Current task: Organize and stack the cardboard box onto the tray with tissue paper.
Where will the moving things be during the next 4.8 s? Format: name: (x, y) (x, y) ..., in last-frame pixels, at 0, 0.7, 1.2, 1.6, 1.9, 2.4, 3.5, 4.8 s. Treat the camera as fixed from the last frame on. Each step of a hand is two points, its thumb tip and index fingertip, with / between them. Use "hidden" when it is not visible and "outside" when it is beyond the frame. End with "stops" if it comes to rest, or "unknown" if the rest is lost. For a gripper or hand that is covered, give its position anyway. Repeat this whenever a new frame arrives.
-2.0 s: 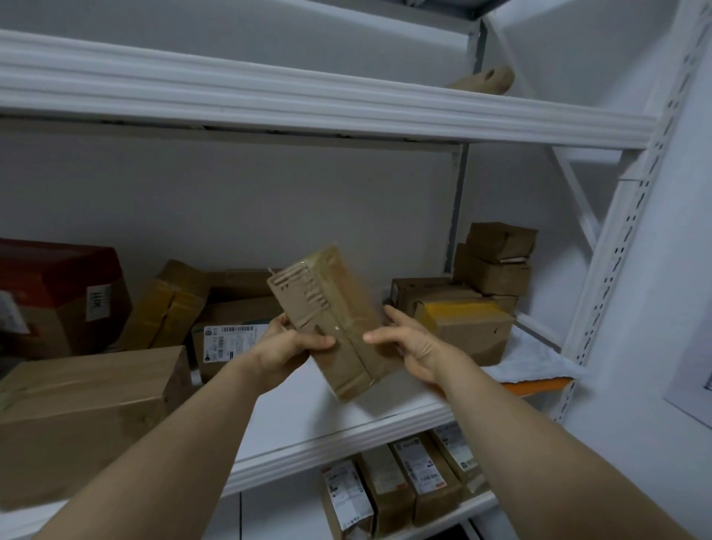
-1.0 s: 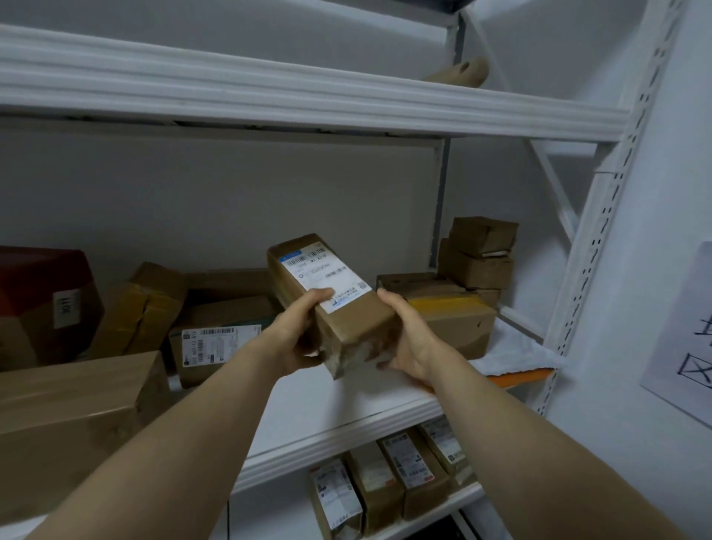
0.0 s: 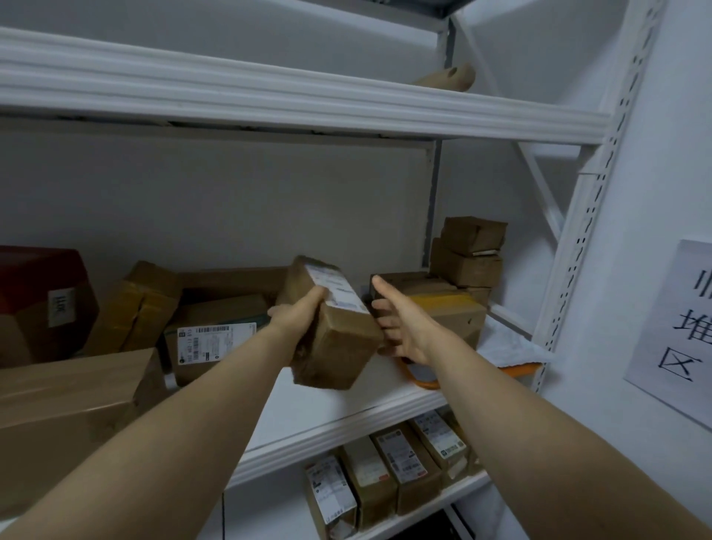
small taped cardboard box with blue-and-white label: (328, 325) (359, 312) (412, 285) (487, 288) (530, 349) (537, 435) (396, 537) (278, 517)
left hand: (331, 285)/(299, 314) (355, 289)/(352, 299) (413, 315)/(392, 284) (495, 332)/(453, 265) (531, 346)/(522, 334) (604, 479)/(534, 432) outside outside/(267, 536)
right hand: (370, 274)/(364, 307) (378, 286)/(363, 309) (431, 287)/(430, 292) (505, 292)/(501, 294) (556, 340)/(526, 345) (590, 438)/(554, 437) outside/(389, 539) outside/(286, 499)

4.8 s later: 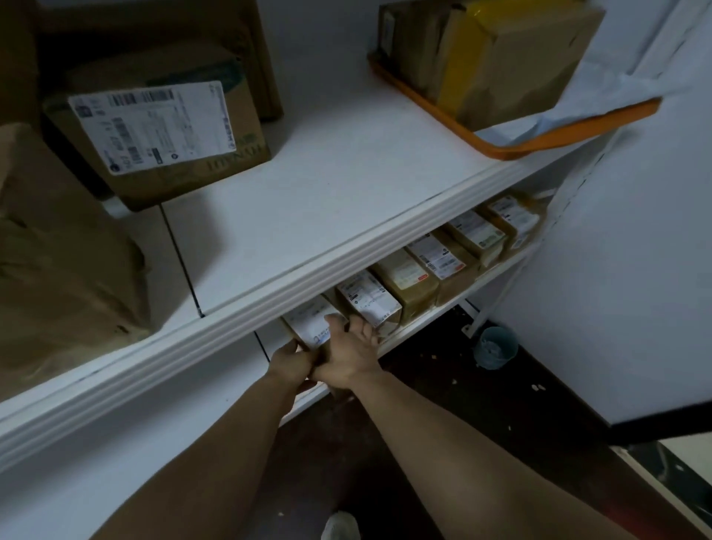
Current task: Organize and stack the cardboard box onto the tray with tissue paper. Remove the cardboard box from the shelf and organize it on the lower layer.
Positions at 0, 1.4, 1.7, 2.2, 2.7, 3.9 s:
small taped cardboard box with blue-and-white label: (319, 331) (328, 314) stops
long cardboard box with circled 15 mark: (167, 28) (167, 28) (167, 28) (167, 28) (167, 28) (149, 12)
left hand: (324, 354)/(318, 350) (381, 353)/(410, 365) (164, 355)/(180, 298) outside outside (228, 48)/(193, 41)
right hand: (308, 372)/(328, 315) (388, 347)/(388, 348) (242, 361)/(213, 316) outside (98, 122)/(93, 79) (239, 62)/(213, 9)

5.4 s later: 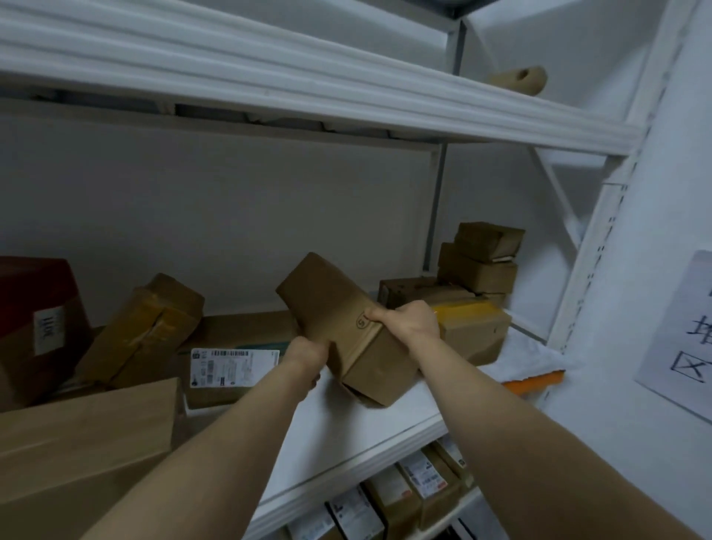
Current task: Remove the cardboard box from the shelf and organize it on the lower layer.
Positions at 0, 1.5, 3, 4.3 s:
long cardboard box with circled 15 mark: (348, 328) (370, 332) (435, 383) (364, 505)
left hand: (326, 344)/(321, 354) (398, 366)/(371, 357) (358, 318)/(358, 327) (218, 330)/(226, 319)
right hand: (361, 309)/(387, 327) (429, 356)/(413, 347) (449, 403)/(468, 305) outside/(496, 423)

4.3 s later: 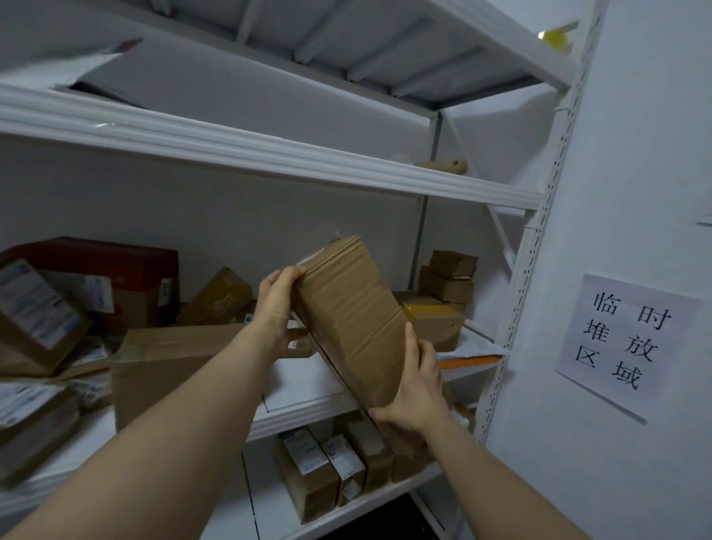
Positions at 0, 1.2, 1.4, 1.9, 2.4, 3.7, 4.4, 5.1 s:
long cardboard box with circled 15 mark: (356, 340) (337, 357) (345, 364) (354, 321) (416, 271) (441, 278) (445, 278) (443, 271)
left hand: (305, 264)/(295, 273) (294, 335)/(309, 366) (315, 327)/(318, 379) (342, 316)/(341, 340) (405, 259)/(390, 288) (443, 271)/(427, 283) (436, 267)/(425, 281) (448, 253)/(414, 286)
right hand: (365, 409)/(415, 319) (354, 330)/(359, 344) (359, 352)/(357, 373) (383, 316)/(377, 338) (445, 257)/(432, 282) (469, 264)/(469, 288) (464, 259)/(474, 289) (475, 282)/(468, 291)

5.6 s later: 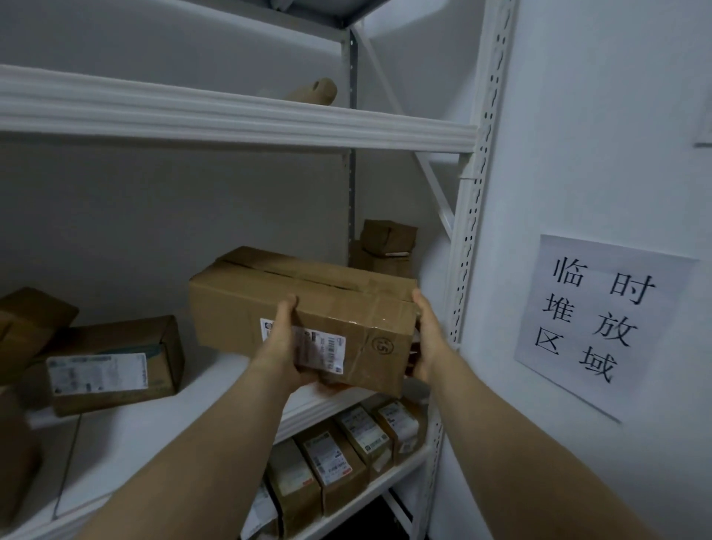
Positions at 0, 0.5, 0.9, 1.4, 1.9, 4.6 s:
long cardboard box with circled 15 mark: (306, 320) (302, 363) (357, 351) (373, 346) (374, 341) (367, 335)
left hand: (304, 292)/(314, 331) (326, 333)/(320, 379) (407, 327)/(410, 362) (409, 315)/(405, 359) (411, 313)/(405, 364) (55, 307)/(56, 310)
right hand: (406, 287)/(389, 315) (426, 308)/(412, 334) (474, 295)/(445, 318) (457, 297)/(463, 320) (458, 293)/(455, 321) (138, 369)/(145, 306)

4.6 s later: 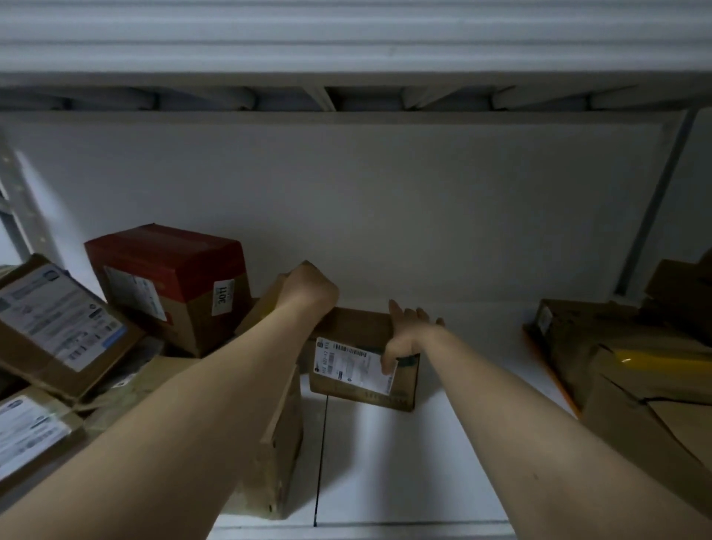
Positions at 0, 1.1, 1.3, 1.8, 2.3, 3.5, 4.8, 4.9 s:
cardboard box with green print and white label: (365, 359) (413, 291) (407, 290) (402, 277) (409, 257) (603, 256) (623, 283) (622, 282)
left hand: (334, 290)/(331, 292) (385, 279)/(359, 292) (393, 283)/(372, 295) (407, 286)/(388, 283) (417, 246)/(405, 262) (564, 284)/(580, 195) (610, 295)/(590, 256) (610, 293)/(594, 251)
right hand: (385, 371)/(392, 299) (425, 305)/(440, 323) (440, 302)/(436, 325) (434, 301)/(427, 317) (453, 264)/(454, 292) (662, 270)/(661, 204) (652, 273)/(646, 264) (648, 277)/(642, 268)

